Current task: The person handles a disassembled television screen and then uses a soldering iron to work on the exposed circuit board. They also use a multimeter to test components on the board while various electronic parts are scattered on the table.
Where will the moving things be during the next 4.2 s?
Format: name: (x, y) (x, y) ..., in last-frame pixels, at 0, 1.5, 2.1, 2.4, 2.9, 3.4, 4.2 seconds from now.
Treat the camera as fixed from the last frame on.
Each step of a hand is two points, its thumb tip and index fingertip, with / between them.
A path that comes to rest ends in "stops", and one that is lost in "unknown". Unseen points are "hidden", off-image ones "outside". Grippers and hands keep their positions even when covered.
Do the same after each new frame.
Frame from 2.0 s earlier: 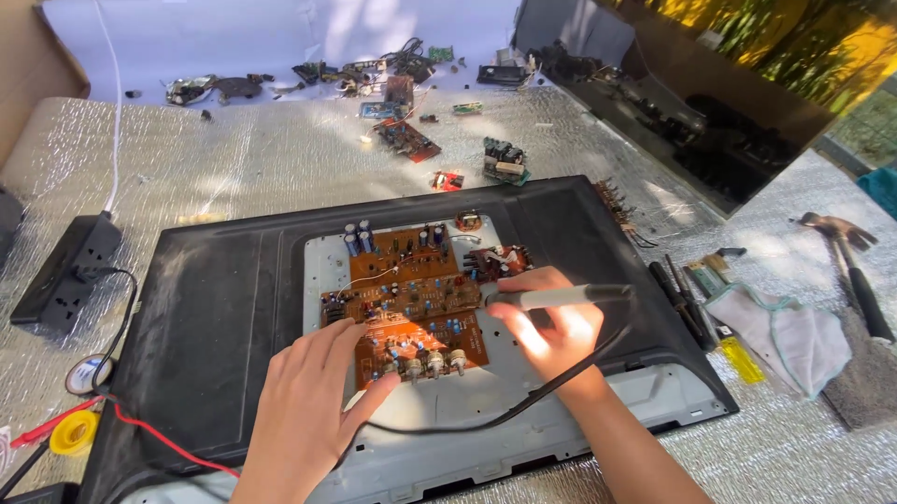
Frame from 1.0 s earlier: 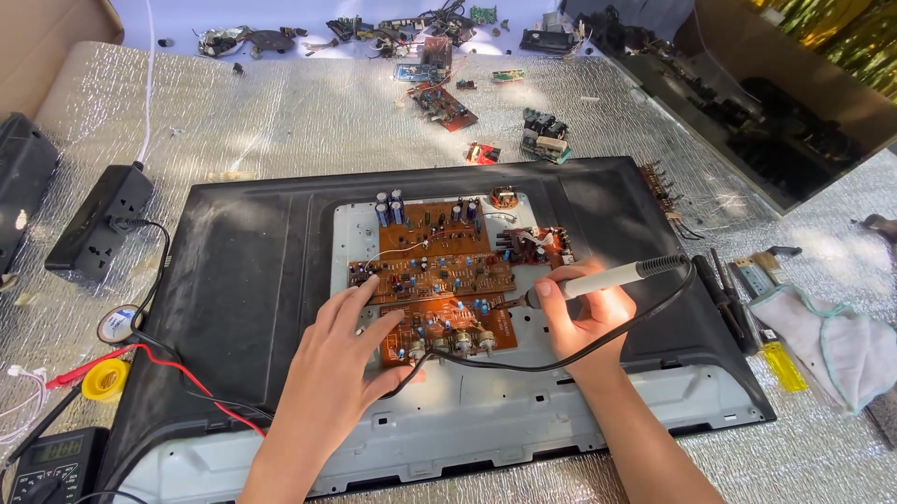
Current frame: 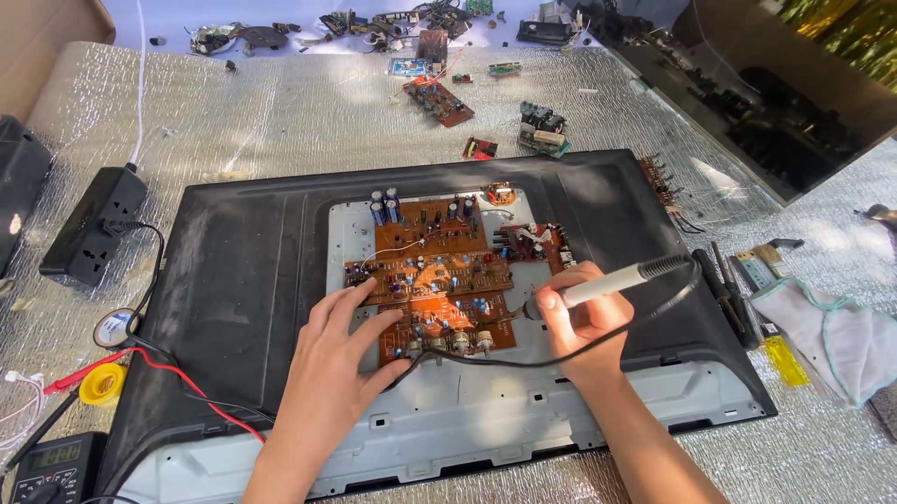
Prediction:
white-handled soldering iron: (589, 290) (583, 287) (568, 285) (566, 286) stops
right hand: (546, 289)/(546, 299) (543, 279)/(543, 273) (522, 281)/(524, 272) (519, 281)/(520, 275) (516, 284)/(515, 277) stops

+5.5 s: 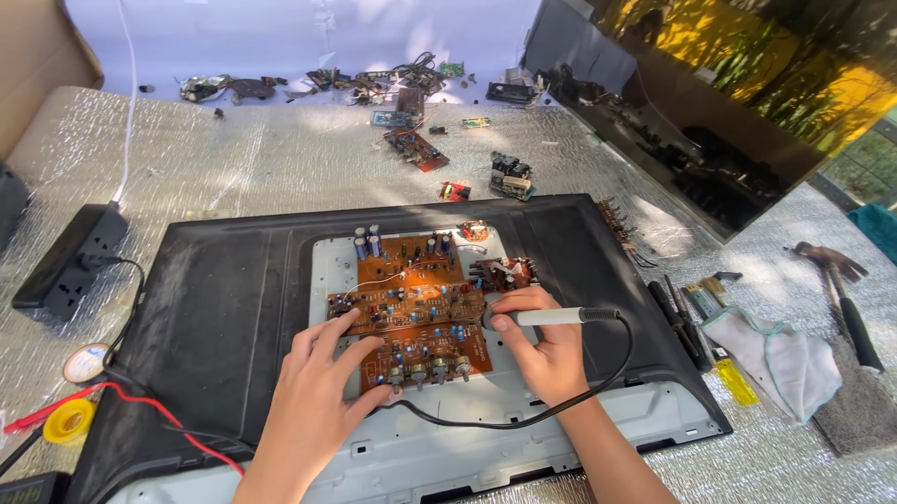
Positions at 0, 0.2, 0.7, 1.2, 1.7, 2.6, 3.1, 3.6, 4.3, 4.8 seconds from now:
left hand: (388, 389)/(382, 343) (389, 391)/(382, 345) (390, 390)/(385, 340) (388, 392)/(380, 340) (371, 375)/(366, 336) (369, 367)/(360, 330) (363, 360)/(357, 328) (286, 207)/(250, 184) (256, 108)/(183, 91) (288, 169)/(236, 56)

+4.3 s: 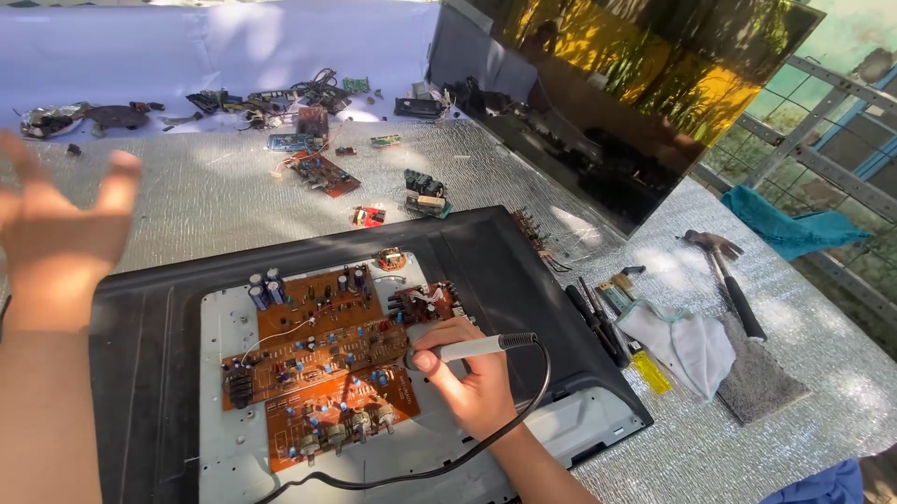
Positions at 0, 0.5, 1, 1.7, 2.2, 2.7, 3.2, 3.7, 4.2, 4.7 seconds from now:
white-handled soldering iron: (462, 350) (467, 349) (468, 351) (467, 350) (473, 348) (471, 338) (495, 330) (480, 335) (479, 342) (436, 371)
left hand: (103, 147)/outside (164, 212)/(68, 85) unknown
right hand: (420, 354)/(418, 354) (424, 351)/(421, 351) (421, 350)/(419, 350) (419, 349)/(416, 348) (423, 351)/(422, 349) (425, 353)/(424, 350) (445, 336)/(443, 333) (427, 342)/(428, 334) (425, 345)/(425, 337) (419, 357)/(392, 347)

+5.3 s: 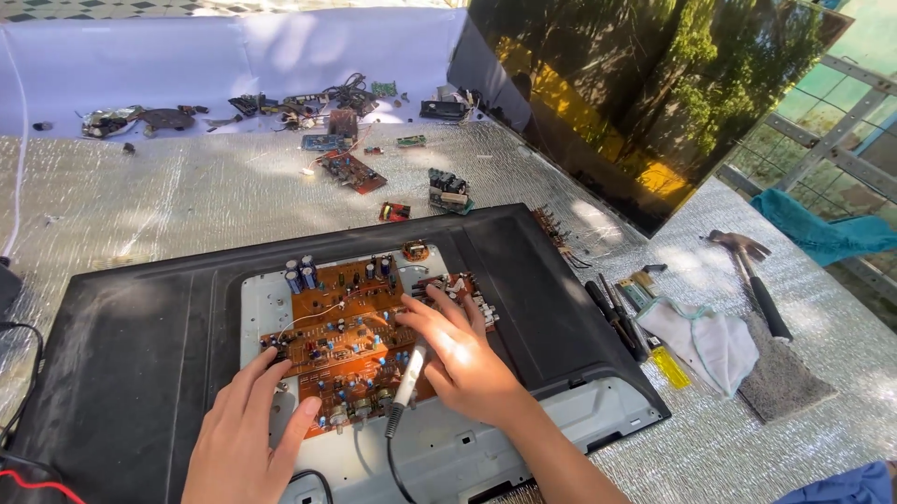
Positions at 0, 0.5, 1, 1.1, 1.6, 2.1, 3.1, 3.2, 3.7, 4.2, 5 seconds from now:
left hand: (315, 403)/(292, 362) (315, 399)/(292, 363) (264, 453)/(258, 404) (268, 455)/(255, 400) (301, 434)/(259, 378) (302, 425)/(257, 373) (304, 412)/(258, 361) (305, 411)/(259, 360) (313, 407)/(267, 358) (314, 403)/(270, 356) (313, 406)/(273, 351)
right hand: (442, 358)/(401, 321) (642, 220)/(654, 206) (695, 182)/(725, 180) (694, 178)/(724, 173) (707, 178)/(714, 178) (709, 166)/(713, 164) (698, 180)/(702, 167) (697, 181)/(700, 169) (699, 183)/(709, 177) (694, 188)/(703, 173) (693, 184)/(715, 167)

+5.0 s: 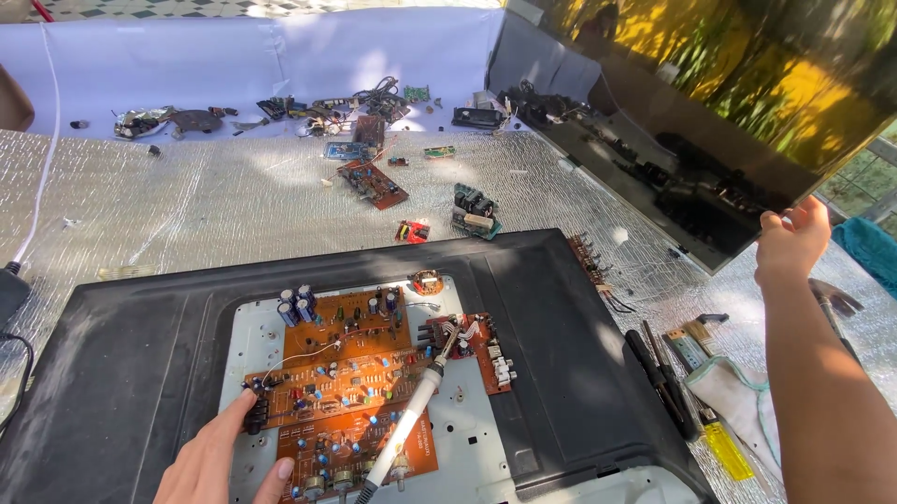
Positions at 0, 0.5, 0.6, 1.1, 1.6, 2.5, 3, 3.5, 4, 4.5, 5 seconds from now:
white-handled soldering iron: (416, 403) (416, 403) (416, 403) (416, 403) (416, 403) (416, 403) (416, 403) (441, 423) (442, 397) (426, 396) (407, 426)
dark glossy TV screen panel: (694, 105) (686, 104) (686, 104) (686, 108) (796, 116) stops
left hand: (291, 456)/(254, 389) (293, 457)/(255, 387) (293, 457)/(255, 387) (294, 458)/(256, 386) (286, 456)/(252, 385) (288, 462)/(261, 387) outside/(253, 427) (271, 501)/(255, 426) (287, 476)/(276, 414) (277, 462)/(264, 410) (286, 452)/(275, 407)
right hand: (771, 217)/(802, 198) (767, 212)/(797, 198) (767, 211)/(802, 200) (773, 214)/(812, 205) (886, 219)/outside outside (420, 436)/(406, 393) (415, 417)/(409, 390) (398, 413)/(396, 380) (386, 410)/(384, 383) (371, 438)/(367, 411)

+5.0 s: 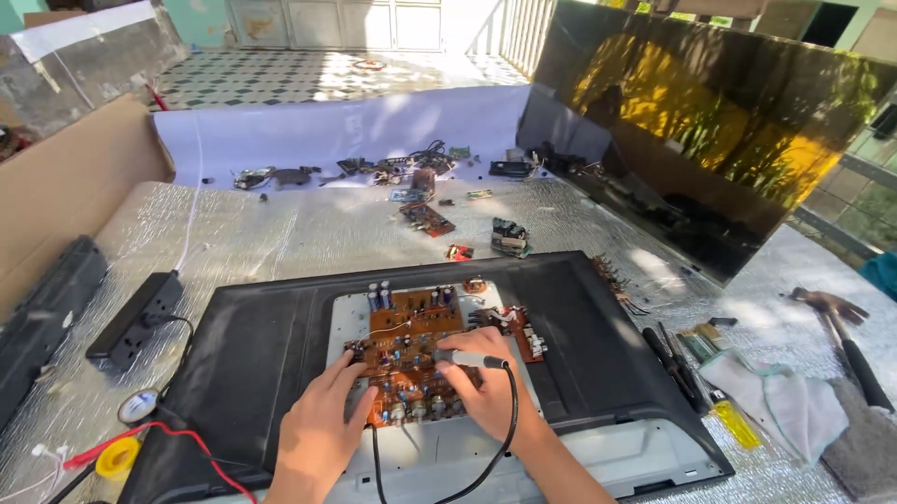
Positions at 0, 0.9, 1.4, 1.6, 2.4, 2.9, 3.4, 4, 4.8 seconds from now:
white-handled soldering iron: (465, 358) (459, 371) (469, 376) (468, 383) (477, 377) (468, 367) (468, 364) (471, 369) (475, 372)
right hand: (441, 361)/(436, 349) (450, 358)/(435, 333) (471, 368)/(443, 357) (501, 379)/(423, 357) (487, 355)/(481, 335) (468, 397)/(453, 373) (472, 389)/(460, 364) (470, 388)/(463, 349) (590, 248)/(628, 211)

